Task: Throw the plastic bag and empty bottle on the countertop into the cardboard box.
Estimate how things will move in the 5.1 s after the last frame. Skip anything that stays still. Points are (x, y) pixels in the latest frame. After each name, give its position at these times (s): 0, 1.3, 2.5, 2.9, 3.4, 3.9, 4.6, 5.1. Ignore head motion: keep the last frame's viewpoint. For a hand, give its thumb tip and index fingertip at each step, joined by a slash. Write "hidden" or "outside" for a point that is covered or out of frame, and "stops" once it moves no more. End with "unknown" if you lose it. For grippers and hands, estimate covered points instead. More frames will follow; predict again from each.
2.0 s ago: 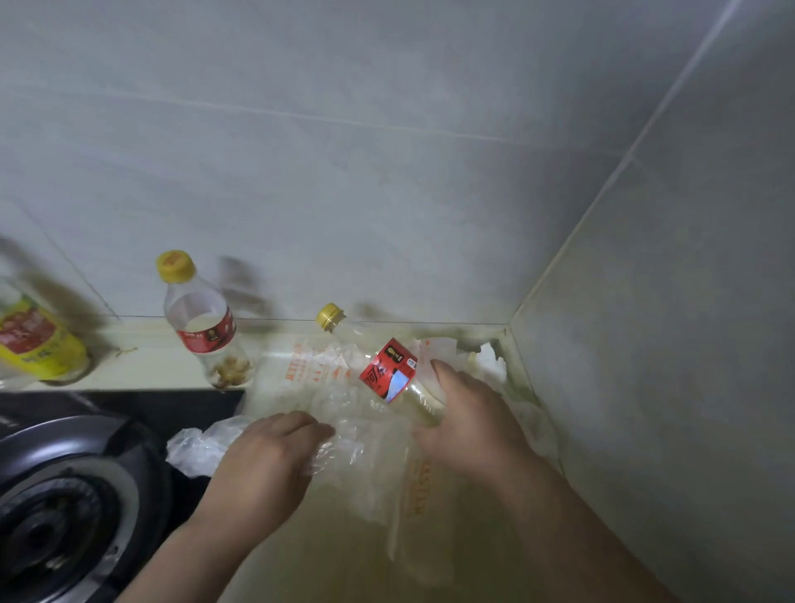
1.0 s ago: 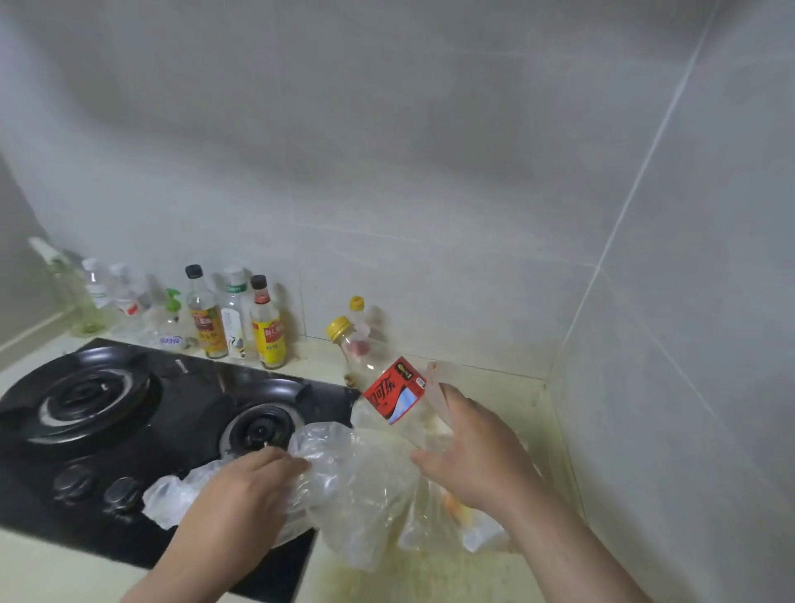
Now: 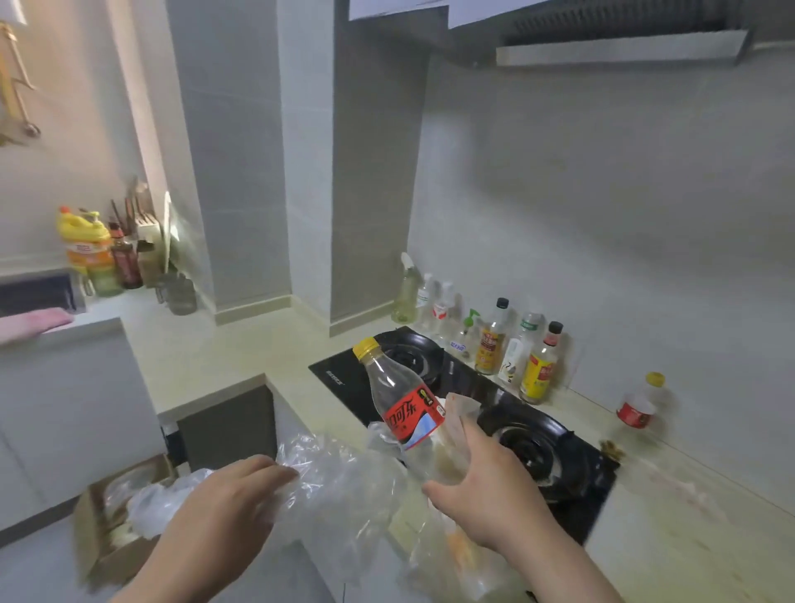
crumpled clear plastic bag: (317, 495) outside outside outside outside outside (75, 470) (112, 494)
empty cola bottle with plastic wrapper: (415, 418) (50, 381) outside outside outside (52, 373) (120, 446) (144, 472)
left hand: (273, 525)/(294, 495) outside outside outside outside outside (64, 475)/(68, 473) (111, 501)/(117, 500)
right hand: (421, 480)/(441, 408) (45, 419)/(71, 364) outside outside outside (41, 388)/(57, 372) (108, 463)/(119, 446) (127, 490)/(143, 479)

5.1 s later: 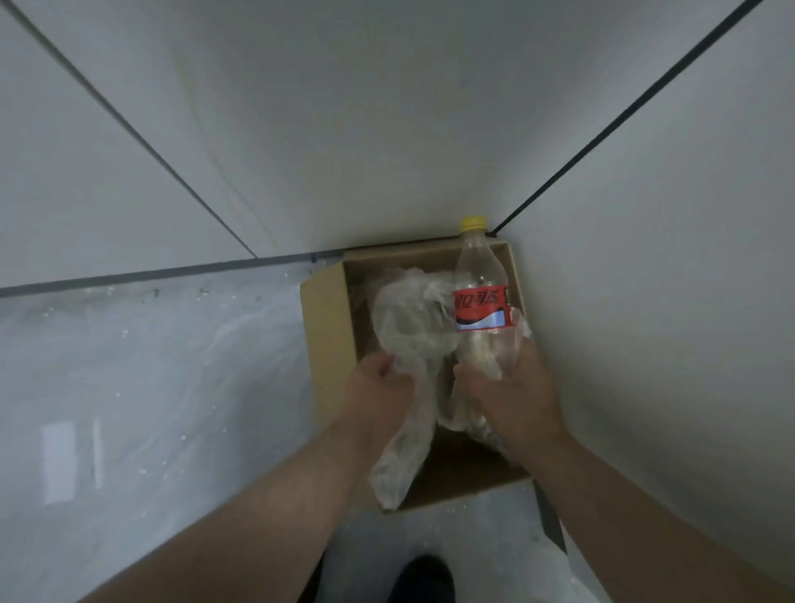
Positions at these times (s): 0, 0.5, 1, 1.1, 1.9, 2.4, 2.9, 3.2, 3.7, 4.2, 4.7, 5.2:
crumpled clear plastic bag: (410, 348) (399, 337) (412, 365) (412, 365) (412, 365) (412, 365) (412, 365) hidden hidden hidden hidden hidden
empty cola bottle with plastic wrapper: (483, 313) (463, 345) (466, 349) (466, 349) (466, 349) (466, 349) (466, 349) hidden hidden hidden hidden hidden
left hand: (410, 374)/(420, 374) (419, 393)/(425, 390) (364, 356)/(353, 293) (343, 365)/(339, 285) unknown
right hand: (453, 368)/(481, 336) (451, 391)/(468, 353) (464, 377)/(470, 335) (479, 375)/(479, 337) unknown

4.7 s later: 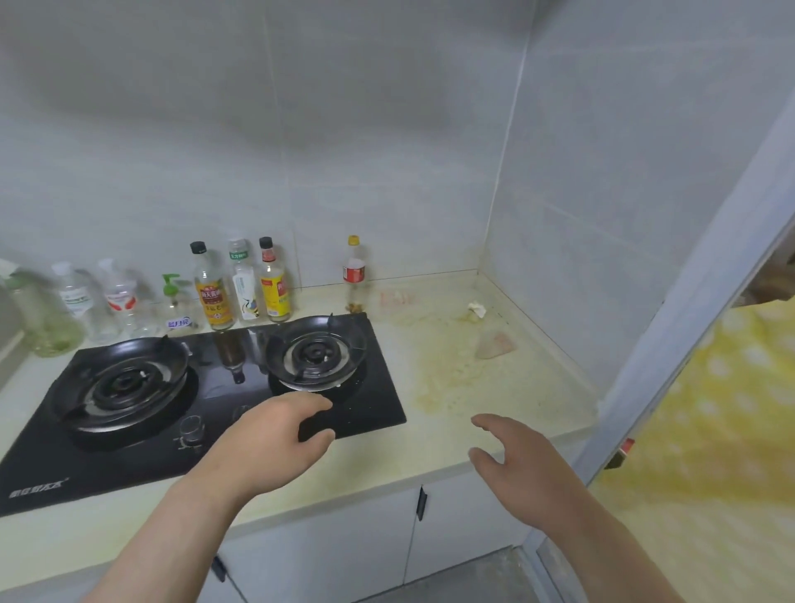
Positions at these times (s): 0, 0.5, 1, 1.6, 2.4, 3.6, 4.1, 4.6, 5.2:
small clear printed plastic bag: (494, 346) (494, 346) (494, 346) (494, 346) (490, 344) (484, 336) (480, 337) (436, 323) (427, 324)
crumpled white tissue: (477, 310) (477, 310) (477, 310) (477, 310) (477, 310) (472, 306) (463, 306) (414, 295) (403, 300)
left hand: (332, 426)/(334, 393) (466, 382)/(456, 357) (443, 344)/(429, 324) (411, 301)/(403, 289) (432, 321)/(425, 313) (419, 311)/(412, 302) (395, 299)/(389, 295) (359, 274)/(340, 270) (367, 272)/(353, 266)
right hand: (472, 442)/(469, 408) (569, 390)/(555, 364) (532, 347)/(522, 328) (500, 314)/(494, 303) (490, 338)/(499, 339) (469, 307)/(470, 302) (463, 307)/(458, 300) (416, 296)/(408, 291) (401, 303)/(405, 295)

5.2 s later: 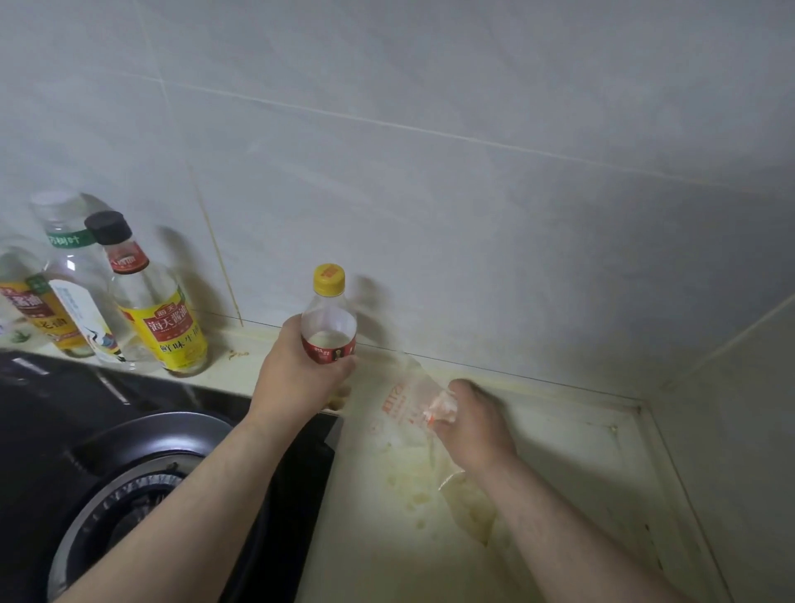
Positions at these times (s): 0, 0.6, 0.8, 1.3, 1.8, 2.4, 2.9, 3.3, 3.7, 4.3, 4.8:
yellow-capped cola bottle with scraps inside: (328, 342) (311, 354) (304, 374) (298, 387) (292, 418) outside hidden hidden hidden hidden hidden
small clear printed plastic bag: (467, 495) (478, 495) (476, 497) (422, 530) (433, 545) outside hidden hidden hidden hidden hidden
flat clear wrapper with orange print: (410, 398) (423, 395) (438, 399) (421, 469) (441, 472) (437, 499) outside hidden hidden hidden hidden
left hand: (354, 358)/(328, 329) (339, 373)/(312, 342) (332, 390)/(303, 356) (324, 409)/(297, 367) (319, 447)/(289, 397) outside unknown
right hand: (432, 418)/(448, 402) (461, 411)/(482, 427) (461, 417)/(472, 436) (419, 519)/(446, 503) (443, 510)/(454, 494) (449, 599)/(476, 574) outside unknown

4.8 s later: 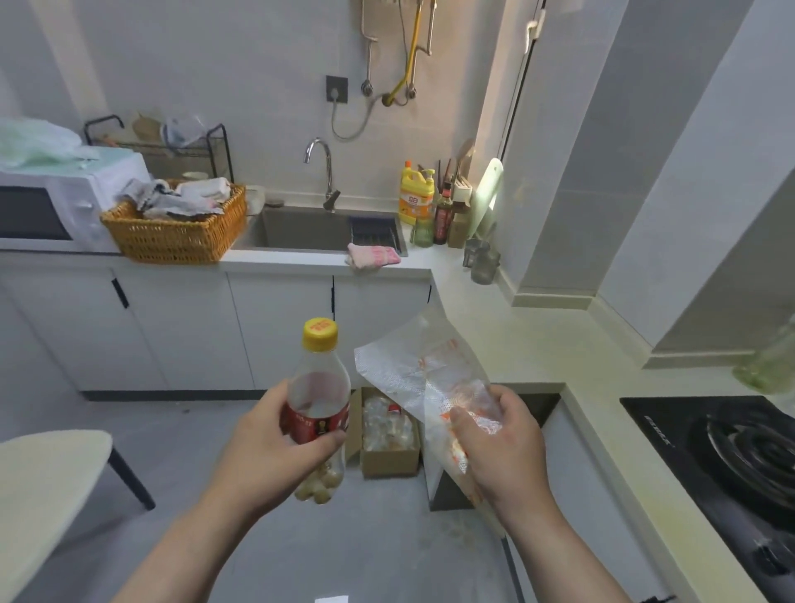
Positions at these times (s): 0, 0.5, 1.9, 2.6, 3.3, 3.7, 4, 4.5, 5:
yellow-capped cola bottle with scraps inside: (318, 416) (348, 306) (264, 216) (316, 224) (348, 318) (364, 378) (368, 398) (376, 404) (376, 405)
small clear printed plastic bag: (457, 458) (447, 317) (321, 220) (353, 228) (368, 323) (381, 391) (382, 408) stops
flat clear wrapper with orange print: (422, 367) (411, 276) (325, 214) (354, 228) (372, 323) (383, 389) (386, 405) stops
left hand: (342, 437)/(326, 393) (362, 327)/(348, 297) (279, 238)/(272, 218) (325, 243)/(321, 226) (352, 334)/(350, 326) (367, 388)/(367, 389) (374, 407)/(373, 409) (385, 411)/(379, 412) (379, 413)/(370, 402)
right hand: (454, 409)/(465, 394) (438, 306)/(446, 295) (342, 237)/(345, 229) (365, 243)/(370, 240) (378, 339)/(380, 337) (388, 401)/(392, 401) (389, 416)/(393, 417) (390, 417)/(391, 418) (389, 414)/(400, 411)

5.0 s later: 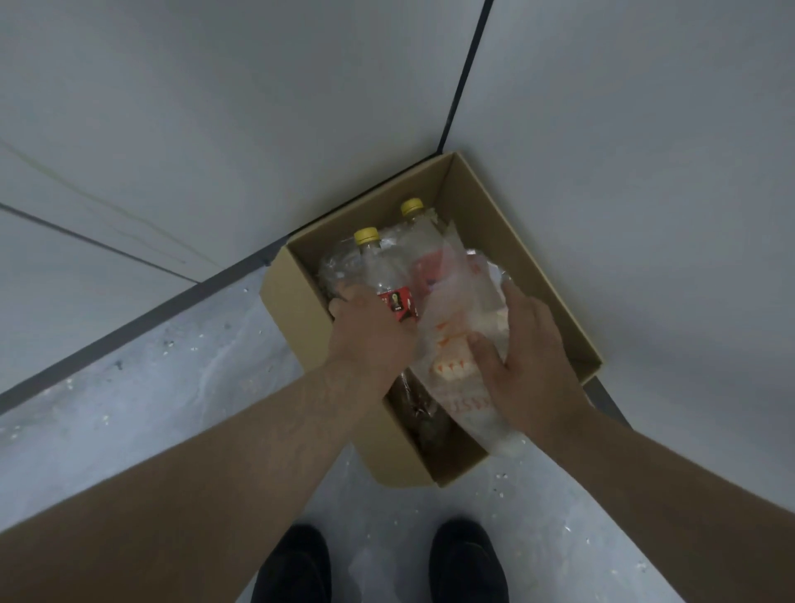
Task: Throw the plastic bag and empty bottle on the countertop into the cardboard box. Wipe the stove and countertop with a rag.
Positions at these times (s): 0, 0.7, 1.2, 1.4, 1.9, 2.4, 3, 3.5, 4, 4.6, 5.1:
small clear printed plastic bag: (470, 395) (453, 407) (453, 407) (453, 407) (453, 407) (453, 407) hidden hidden hidden hidden hidden
left hand: (410, 318)/(351, 282) (425, 359)/(400, 279) (427, 153)/(376, 35) unknown
right hand: (469, 326)/(493, 280) (439, 372)/(444, 309) (549, 193)/(516, 150) unknown

